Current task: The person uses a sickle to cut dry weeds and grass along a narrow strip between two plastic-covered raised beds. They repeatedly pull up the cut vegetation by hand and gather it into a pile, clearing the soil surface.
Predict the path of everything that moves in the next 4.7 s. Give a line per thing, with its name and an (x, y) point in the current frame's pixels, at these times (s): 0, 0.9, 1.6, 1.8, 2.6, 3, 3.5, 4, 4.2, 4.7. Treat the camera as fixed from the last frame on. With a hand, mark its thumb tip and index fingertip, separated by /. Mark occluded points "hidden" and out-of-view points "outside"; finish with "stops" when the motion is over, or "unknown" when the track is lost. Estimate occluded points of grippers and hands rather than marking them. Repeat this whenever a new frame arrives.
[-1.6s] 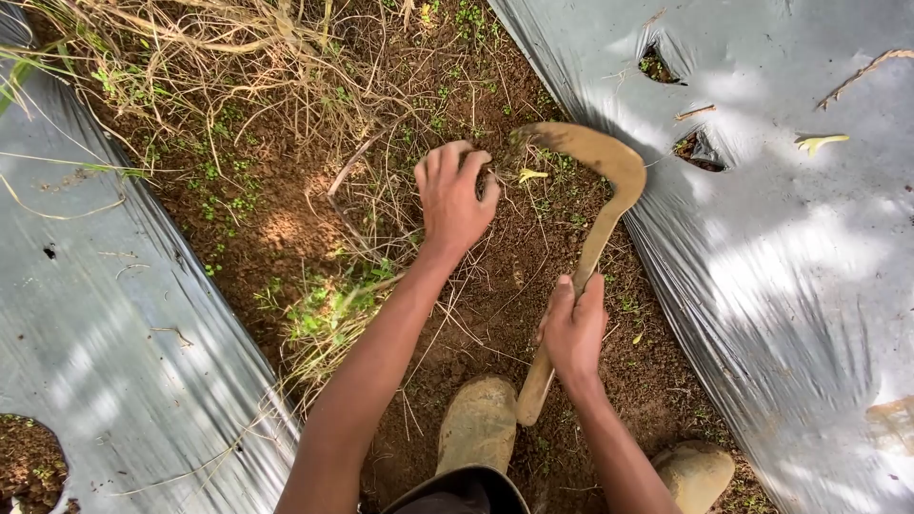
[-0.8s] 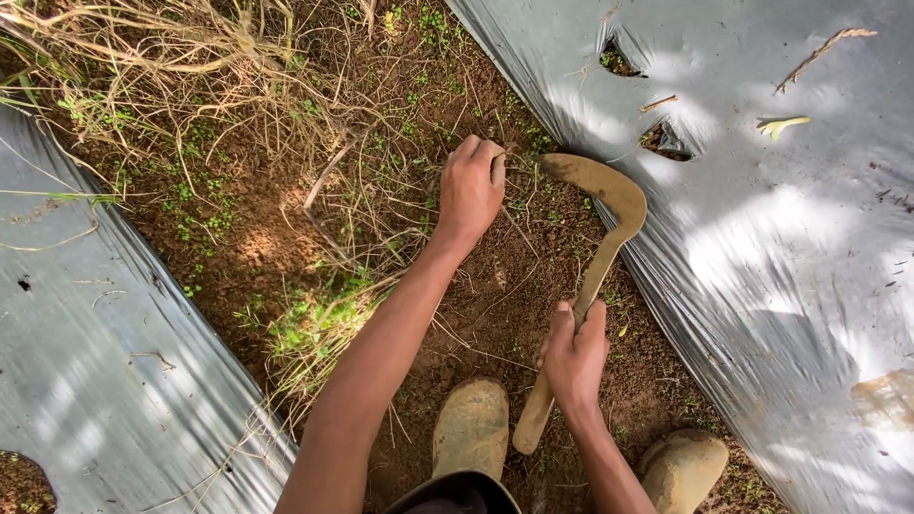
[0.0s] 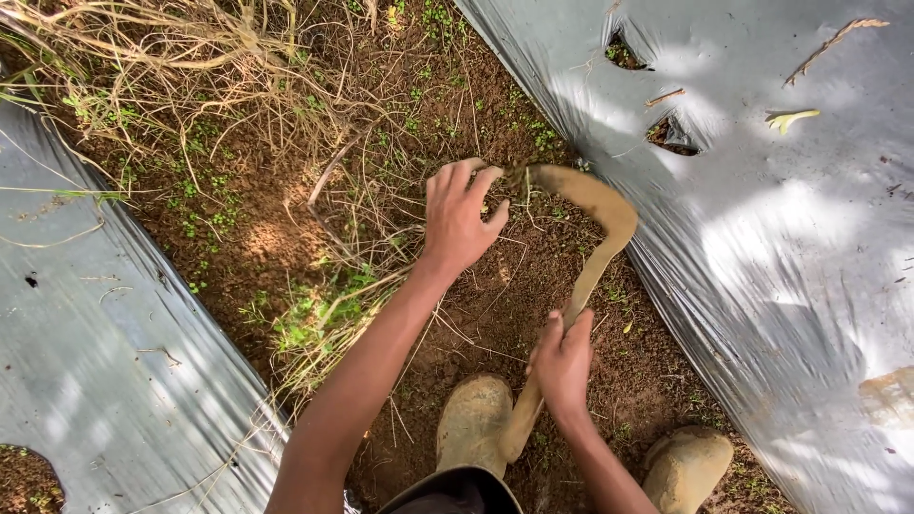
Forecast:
sickle with wooden handle: (594, 270) (590, 230) (531, 171) (517, 233) (528, 197) (499, 216) (519, 191) (502, 207) (512, 229) (503, 261)
left hand: (504, 200)/(501, 176) (460, 191)/(471, 186) (435, 220)/(429, 208) (443, 215)/(440, 180) (412, 213)/(387, 189) (413, 218)/(398, 198) (432, 220)/(411, 185) (461, 231)/(432, 182) (467, 247)/(440, 198) (478, 250)/(478, 205)
right hand: (556, 320)/(553, 314) (559, 282)/(555, 280) (521, 209)/(517, 204) (517, 275)/(513, 271) (525, 241)/(522, 234) (508, 256)/(507, 247) (511, 232)/(515, 222) (505, 243)/(501, 239) (518, 270)/(517, 260) (501, 300)/(496, 292)

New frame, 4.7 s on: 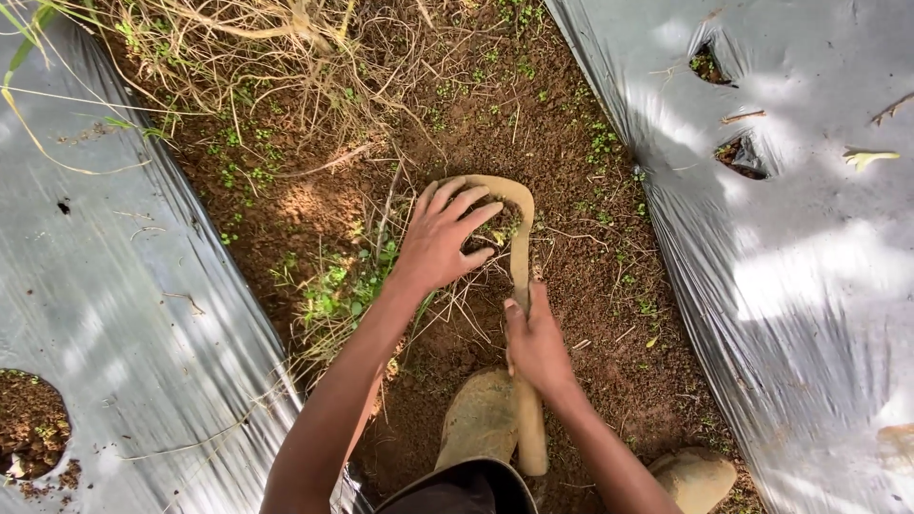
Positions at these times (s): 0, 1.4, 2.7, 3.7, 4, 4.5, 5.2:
sickle with wooden handle: (520, 267) (601, 230) (486, 264) (609, 229) (659, 212) (816, 140) (704, 118)
large clump of dry weeds: (271, 46) (271, 46) (271, 46) (271, 46) (271, 46) (271, 46) outside
left hand: (495, 252)/(502, 207) (450, 223)/(463, 195) (412, 235)/(405, 215) (452, 251)/(455, 231) (361, 127)/(370, 91) (419, 67)/(341, 108) (369, 35)/(377, 80)
right hand: (512, 306)/(508, 297) (588, 274)/(589, 255) (490, 311)/(488, 290) (602, 274)/(605, 250) (654, 263)/(660, 252) (826, 229)/(841, 196) (727, 212)/(728, 168)

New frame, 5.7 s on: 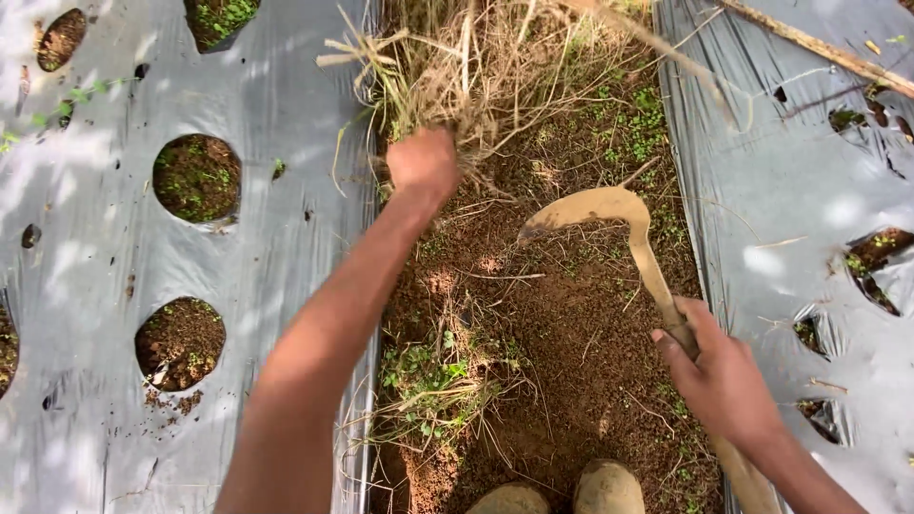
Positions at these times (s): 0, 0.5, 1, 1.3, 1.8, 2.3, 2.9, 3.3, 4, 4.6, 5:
sickle with wooden handle: (653, 278) (700, 150) (639, 257) (630, 270) stops
large clump of dry weeds: (464, 71) (454, 97) (458, 94) (466, 95) (464, 96) (461, 91) (463, 87) (467, 85) (453, 74) (425, 86) (423, 83)
long dry branching stem: hidden hidden hidden (539, 73) (564, 115) (598, 97) (590, 88) (634, 66) (653, 180) (660, 194) (652, 182)
left hand: (435, 168)/(431, 173) (427, 205)/(420, 195) (440, 196)/(423, 190) (466, 199)/(444, 185) (442, 191)/(427, 193) (433, 188)/(434, 194) (425, 195)/(420, 195) (409, 195)/(417, 183) (378, 137)/(378, 140) (376, 185)/(377, 131) (528, 183)/(575, 171)
right hand: (660, 344)/(659, 335) (663, 224)/(680, 193) (630, 303)/(622, 279) (607, 212)/(608, 177) (534, 141)/(542, 128) (535, 152)/(549, 147) (514, 145)/(527, 127) (608, 93)/(613, 65) (622, 180)/(632, 181) (637, 200)/(625, 191) (577, 204)/(569, 200)

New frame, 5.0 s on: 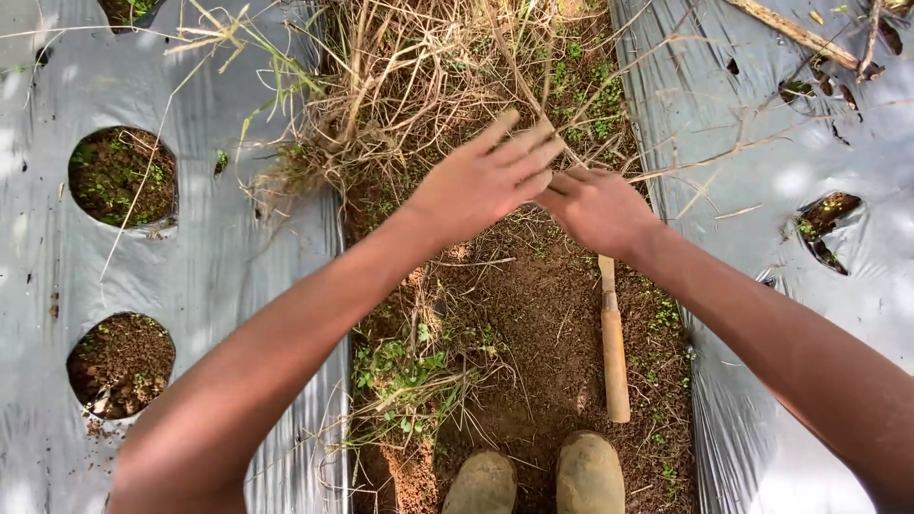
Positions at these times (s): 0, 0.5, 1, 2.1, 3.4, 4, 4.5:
long dry branching stem: (621, 180) (575, 186) (555, 155) (521, 209) (515, 207) (524, 172) (539, 199)
left hand: (499, 190)/(546, 175) (500, 194)/(517, 202) (531, 193)/(522, 172) (514, 149)/(531, 139) (516, 246)/(497, 248) (493, 196)/(498, 195) (562, 191)/(542, 179)
right hand: (548, 205)/(539, 201) (561, 210)/(547, 216) (583, 167)/(551, 148) (531, 220)/(493, 208) (541, 181)/(528, 171) (555, 165)/(565, 183) (585, 126)/(570, 145)

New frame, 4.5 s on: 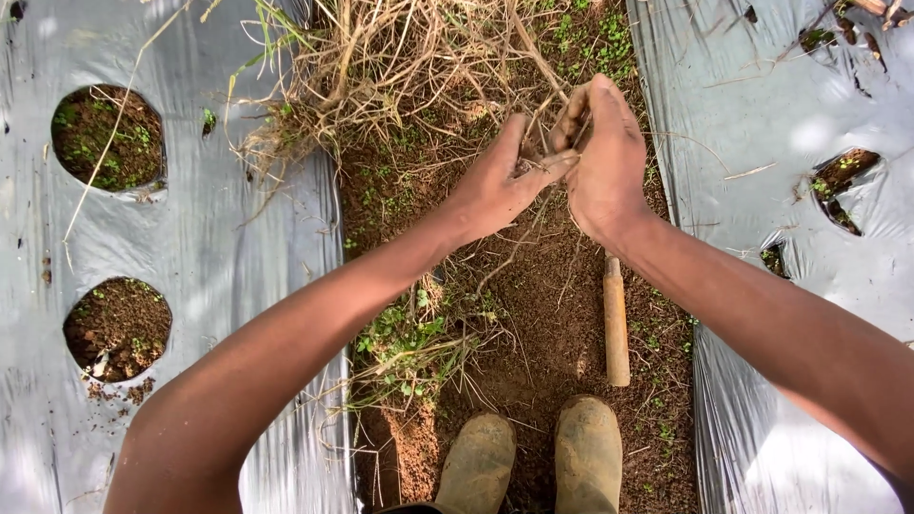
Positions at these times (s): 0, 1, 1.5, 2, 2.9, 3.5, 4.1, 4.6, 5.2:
long dry branching stem: (543, 174) (503, 194) (524, 203) (614, 157) (583, 188) (529, 205) (537, 170) (550, 152) (552, 87)
left hand: (569, 165)/(546, 152) (424, 301)/(450, 263) (492, 266)/(482, 216) (463, 297)/(463, 282) (487, 272)/(473, 261) (546, 179)/(546, 188) (532, 187)/(530, 203) (537, 165)/(535, 189) (549, 107)/(544, 129)
right hand: (594, 93)/(578, 114) (531, 284)/(518, 255) (531, 199)/(538, 178) (595, 179)/(606, 154) (577, 191)/(581, 176) (531, 246)/(520, 238) (558, 215)/(545, 140) (558, 168)/(577, 136) (571, 82)/(578, 111)

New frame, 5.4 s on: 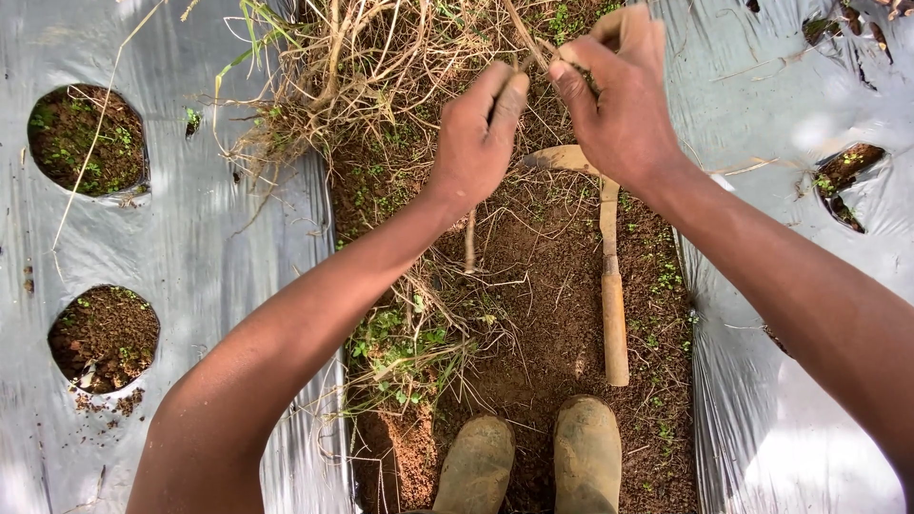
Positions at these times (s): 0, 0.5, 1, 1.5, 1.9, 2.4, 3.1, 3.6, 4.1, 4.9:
long dry branching stem: (531, 64) (532, 85) (538, 93) (487, 163) (529, 159) (467, 211) (464, 221) (484, 292) (492, 298) (492, 298)
left hand: (520, 84)/(524, 108) (512, 55)/(526, 83) (546, 100)/(554, 116) (476, 62)/(496, 92) (532, 181)/(526, 182) (442, 240)/(439, 240) (464, 271)/(447, 235) (469, 283)/(474, 252) (470, 288)/(481, 239) (484, 304)/(479, 277)
right hand: (554, 64)/(573, 85) (553, 16)/(573, 73) (546, 43)/(528, 63) (544, 230)/(515, 219) (546, 181)/(538, 168) (512, 203)/(495, 205) (509, 238)/(485, 214) (492, 303)/(483, 279) (534, 234)/(506, 221) (533, 197)/(524, 200)

